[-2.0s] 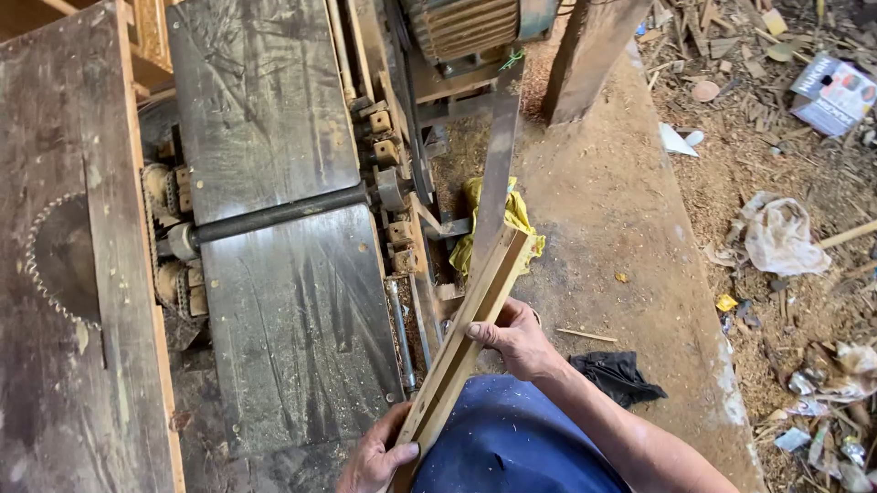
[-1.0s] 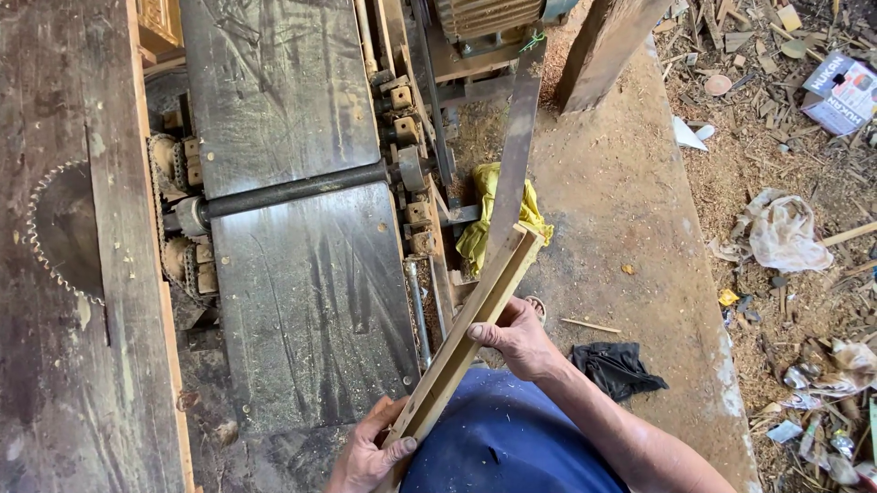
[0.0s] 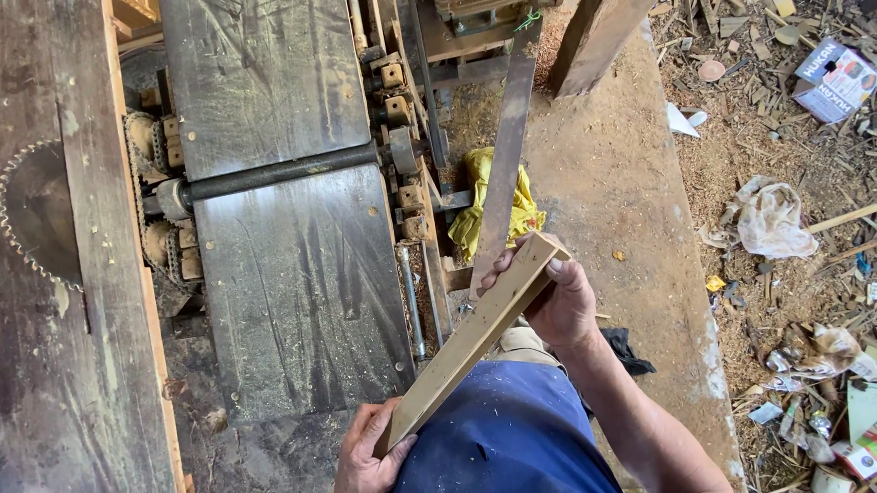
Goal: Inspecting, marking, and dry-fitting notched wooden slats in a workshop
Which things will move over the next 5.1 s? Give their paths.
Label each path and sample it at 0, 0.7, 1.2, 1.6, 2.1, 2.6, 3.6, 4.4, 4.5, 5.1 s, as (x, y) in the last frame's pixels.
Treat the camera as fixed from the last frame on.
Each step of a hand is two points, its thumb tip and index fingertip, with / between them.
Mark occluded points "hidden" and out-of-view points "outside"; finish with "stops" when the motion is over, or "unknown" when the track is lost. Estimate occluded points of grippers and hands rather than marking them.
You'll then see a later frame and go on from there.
notched wooden slat: (463, 342) (444, 351) (405, 345) (385, 310) (357, 330) (357, 336) (357, 345) (357, 331) (353, 321) (355, 288)
pale yellow wooden slat: (471, 351) (455, 373) (460, 380) (515, 350) (498, 364) (332, 341) (329, 328) stops
blue and white pen: hidden hidden hidden hidden hidden hidden hidden (562, 375) (548, 354) (467, 190)
left hand: (414, 436)/(400, 398) (388, 426)/(399, 398) (384, 388)/(368, 358) (367, 338)/(361, 326) (349, 350)/(327, 334) (317, 381)/(308, 359) (352, 376)/(338, 358) (401, 297)/(390, 269) (396, 289)/(387, 264) (389, 277)/(392, 255)
right hand: (549, 267)/(519, 245) (534, 271)/(516, 243) (532, 265)/(525, 242) (577, 250)/(565, 244) (552, 281)/(544, 260) (520, 320)/(516, 309) (538, 400)/(541, 388) (557, 378)/(549, 374) (542, 367)/(537, 317) (455, 201)/(455, 198)

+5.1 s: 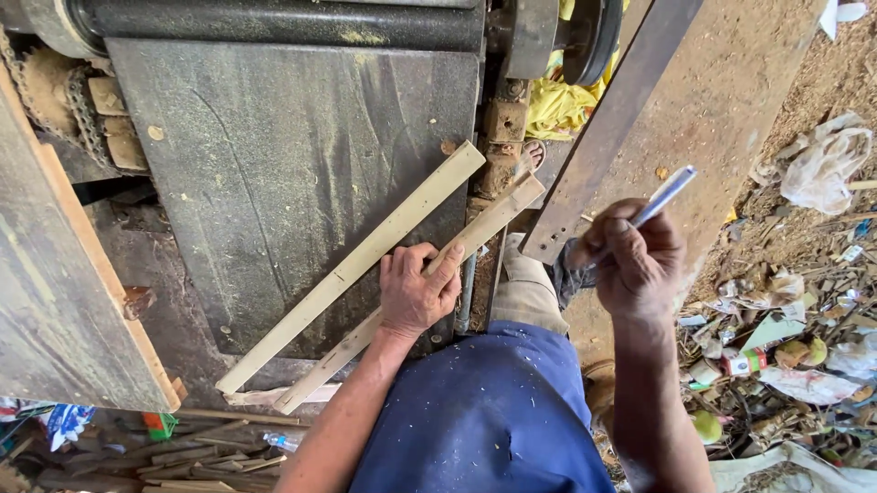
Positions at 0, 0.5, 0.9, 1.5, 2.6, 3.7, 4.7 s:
notched wooden slat: (410, 292) (387, 317) (388, 313) (370, 330) (381, 329) (374, 336) (375, 338)
pale yellow wooden slat: (351, 267) (351, 267) (357, 263) (396, 296) stops
blue and white pen: (641, 216) (532, 201) (529, 219) (520, 226) (571, 230) (540, 266) (539, 271)
left hand: (451, 265)/(467, 245) (433, 287)/(438, 272) (398, 256)/(391, 220) (450, 297)/(437, 261) (442, 298)/(428, 255) stops
right hand: (610, 224)/(611, 216) (505, 213)/(518, 204) (495, 227)/(511, 227) (490, 233)/(501, 233) (539, 228)/(530, 237) (518, 256)/(511, 252) (515, 260)/(511, 256)

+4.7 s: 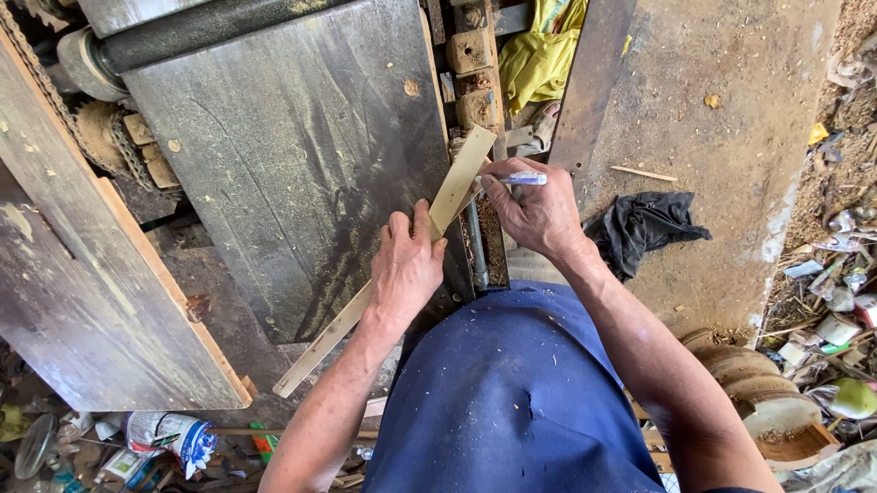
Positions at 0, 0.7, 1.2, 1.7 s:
notched wooden slat: (377, 286) (379, 284) (389, 272) (389, 272)
pale yellow wooden slat: (415, 257) (414, 258) (389, 257) (370, 273)
blue and white pen: (517, 179) (556, 176) (532, 191) (555, 177)
left hand: (443, 243)/(421, 206) (441, 244)/(421, 205) (411, 240)/(390, 208) (382, 256)/(358, 224)
right hand: (488, 173)/(485, 172) (536, 143)/(519, 142) (512, 182)/(503, 172) (531, 157)/(525, 154)

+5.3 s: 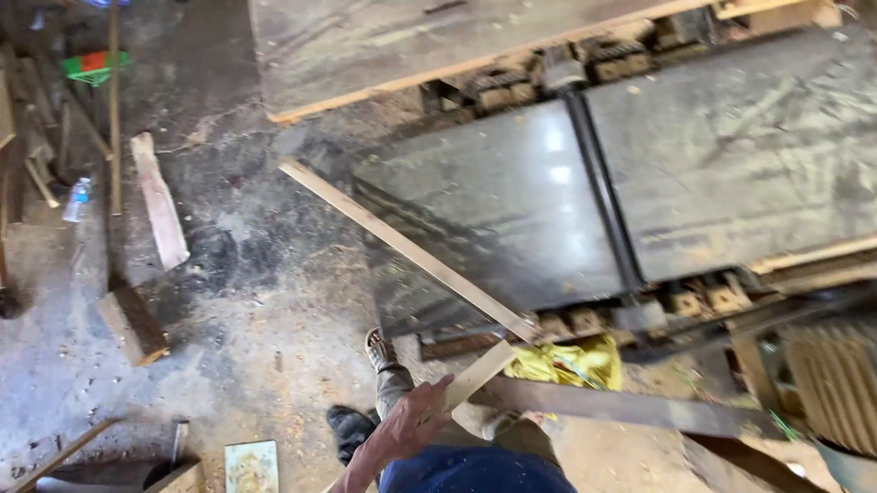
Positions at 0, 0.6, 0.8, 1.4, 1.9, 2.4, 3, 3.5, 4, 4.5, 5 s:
notched wooden slat: (407, 249) (436, 262) (435, 268) (339, 175) (276, 61) (309, 37) (327, 27) (334, 25) stops
pale yellow wooden slat: (428, 408) (248, 241) (279, 118) (331, 11) stops
left hand: (446, 412)/(449, 376) (227, 246)/(226, 244) (245, 102)/(232, 79) (278, 2)/(269, 19) (213, 26)/(236, 12) (268, 15)/outside outside outside outside stops
right hand: (675, 456)/(682, 439) (444, 286)/(454, 254) (447, 286)/(458, 262) (364, 168)/(371, 161) (327, 44)/(326, 54) outside/(358, 5) outside outside stops

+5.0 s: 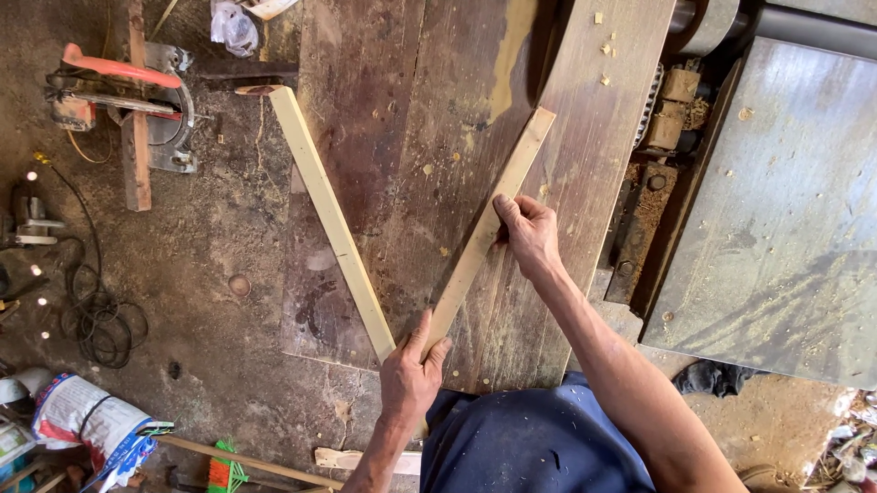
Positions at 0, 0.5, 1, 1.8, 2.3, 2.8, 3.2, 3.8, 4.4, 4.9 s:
notched wooden slat: (454, 290) (454, 289) (457, 286) (462, 281) (464, 279) (466, 279) (471, 276) (474, 275) (474, 278) (473, 283)
left hand: (448, 342)/(427, 309) (449, 341)/(427, 308) (443, 338)/(433, 305) (451, 338)/(441, 305) (453, 336)/(442, 303) (455, 338)/(445, 298) (456, 343)/(445, 298) (453, 349)/(448, 298) (451, 357)/(451, 299) (448, 369)/(448, 305)
right hand: (497, 196)/(501, 221) (498, 194)/(503, 221) (500, 191)/(504, 217) (498, 199)/(494, 230) (499, 195)/(495, 225) (503, 189)/(503, 224) (505, 185)/(509, 221) (510, 178)/(517, 215) (515, 166)/(516, 201) (516, 168)/(516, 197)

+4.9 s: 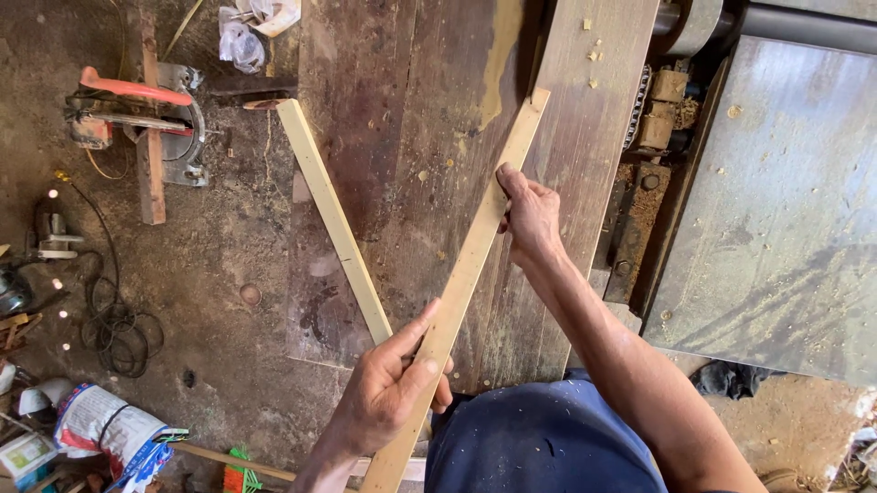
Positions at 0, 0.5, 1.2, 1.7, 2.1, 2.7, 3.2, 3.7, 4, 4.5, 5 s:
notched wooden slat: (460, 282) (450, 346) (508, 401) (610, 447) (782, 464) (798, 419) (415, 353) (402, 345) (390, 299) (345, 213) (342, 147)
pale yellow wooden slat: (351, 266) (351, 266) (348, 260) (369, 283) (703, 317) (769, 313) stops
left hand: (434, 365)/(436, 304) (395, 428)/(386, 386) (380, 310)/(346, 291) (341, 369)/(334, 354) (703, 348)/(714, 333) (822, 460)/(863, 420) (419, 337)/(434, 327) (394, 325)/(411, 317) (422, 302)/(444, 296) (416, 238)/(424, 212) (417, 171)/(419, 145)
right hand: (502, 170)/(502, 198) (451, 361)/(445, 355) (524, 409)/(508, 386) (685, 452)/(649, 414) outside outside/(868, 410) (600, 373)/(612, 351) (554, 397)/(553, 398) (551, 333)/(555, 331) (529, 256)/(534, 231) (533, 181)/(538, 157)

